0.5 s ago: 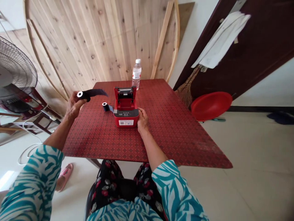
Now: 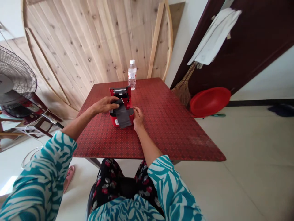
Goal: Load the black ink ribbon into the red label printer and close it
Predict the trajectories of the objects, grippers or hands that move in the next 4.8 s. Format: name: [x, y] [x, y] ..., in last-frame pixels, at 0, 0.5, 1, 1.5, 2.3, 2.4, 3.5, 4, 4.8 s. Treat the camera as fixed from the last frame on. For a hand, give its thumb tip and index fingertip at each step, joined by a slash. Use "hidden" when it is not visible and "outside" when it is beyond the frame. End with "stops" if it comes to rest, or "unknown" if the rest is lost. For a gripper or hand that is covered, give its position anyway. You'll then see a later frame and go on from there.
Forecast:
black ink ribbon roll: [117, 104] [123, 106] [120, 107] [123, 108] [120, 106] stops
left hand: [119, 107]/[122, 105] [117, 105]/[124, 106] [120, 108]/[123, 110] [121, 108]/[122, 108] [121, 113]/[123, 114] [120, 113]/[122, 114] [121, 123]/[114, 107] [120, 122]/[113, 107] [112, 111]/[111, 108]
right hand: [134, 109]/[131, 108] [135, 109]/[132, 107] [134, 109]/[131, 108] [134, 110]/[131, 108] [134, 85]/[130, 85] [134, 86]/[129, 87] [138, 105]/[132, 105] stops

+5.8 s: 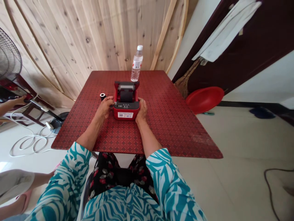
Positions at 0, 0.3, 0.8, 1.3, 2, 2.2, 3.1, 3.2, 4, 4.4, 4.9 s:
black ink ribbon roll: [126, 96] [126, 96] [126, 96] [128, 97] [130, 96] [130, 92] [99, 92] stops
black ink ribbon roll: [103, 96] [103, 96] [103, 96] [103, 96] [103, 96] [103, 96] [103, 96] [103, 96] [98, 95] [99, 84] [125, 97]
left hand: [113, 102]/[112, 98] [113, 101]/[111, 98] [101, 97]/[96, 91] [121, 96]/[127, 99] [121, 96]/[125, 94] [121, 95]/[126, 90] [100, 96]/[98, 92] [97, 97]/[95, 92] [101, 98]/[98, 94] [97, 86]/[100, 81] [123, 100]/[126, 97]

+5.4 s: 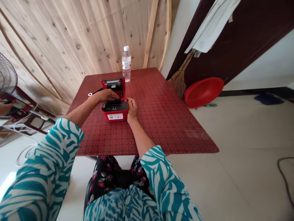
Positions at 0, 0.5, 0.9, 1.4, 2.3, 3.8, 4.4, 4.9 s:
left hand: [115, 102]/[118, 103] [113, 108]/[113, 104] [113, 110]/[114, 106] [114, 111]/[111, 106] [98, 108]/[99, 98] [104, 107]/[102, 108] [102, 103]/[101, 109] [106, 97]/[106, 98]
right hand: [129, 100]/[125, 99] [129, 100]/[126, 99] [132, 85]/[128, 84] [133, 86]/[124, 90] [131, 98]/[127, 96] [130, 101]/[126, 101] stops

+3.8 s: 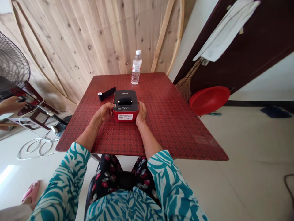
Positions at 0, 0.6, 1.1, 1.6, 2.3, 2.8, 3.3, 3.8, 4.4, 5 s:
black ink ribbon roll: [101, 96] [101, 96] [101, 96] [101, 96] [101, 96] [101, 96] [101, 96] [101, 96] [99, 95] [81, 101]
black ink ribbon roll: [125, 102] [125, 102] [125, 102] [125, 101] [125, 99] [121, 90] [106, 100] stops
left hand: [114, 106]/[112, 108] [113, 102]/[111, 109] [118, 97]/[118, 98] unknown

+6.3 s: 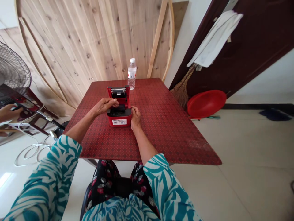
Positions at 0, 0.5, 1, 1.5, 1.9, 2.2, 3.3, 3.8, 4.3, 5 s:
left hand: [118, 101]/[119, 106] [119, 113]/[119, 111] [117, 113]/[117, 112] [117, 118]/[112, 105] [118, 118]/[114, 109] [115, 119]/[111, 106] [103, 112]/[107, 112] unknown
right hand: [132, 108]/[129, 107] [134, 104]/[132, 104] [136, 90]/[129, 94] [136, 102]/[129, 103] [136, 105]/[130, 105] [134, 105]/[129, 105] [134, 108]/[131, 108] stops

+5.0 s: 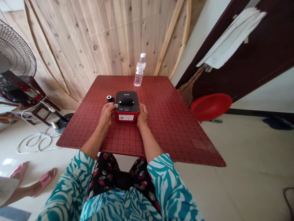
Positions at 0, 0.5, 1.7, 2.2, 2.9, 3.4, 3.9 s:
black ink ribbon roll: hidden hidden [126, 102] [126, 102] [125, 100] [108, 93] [100, 99]

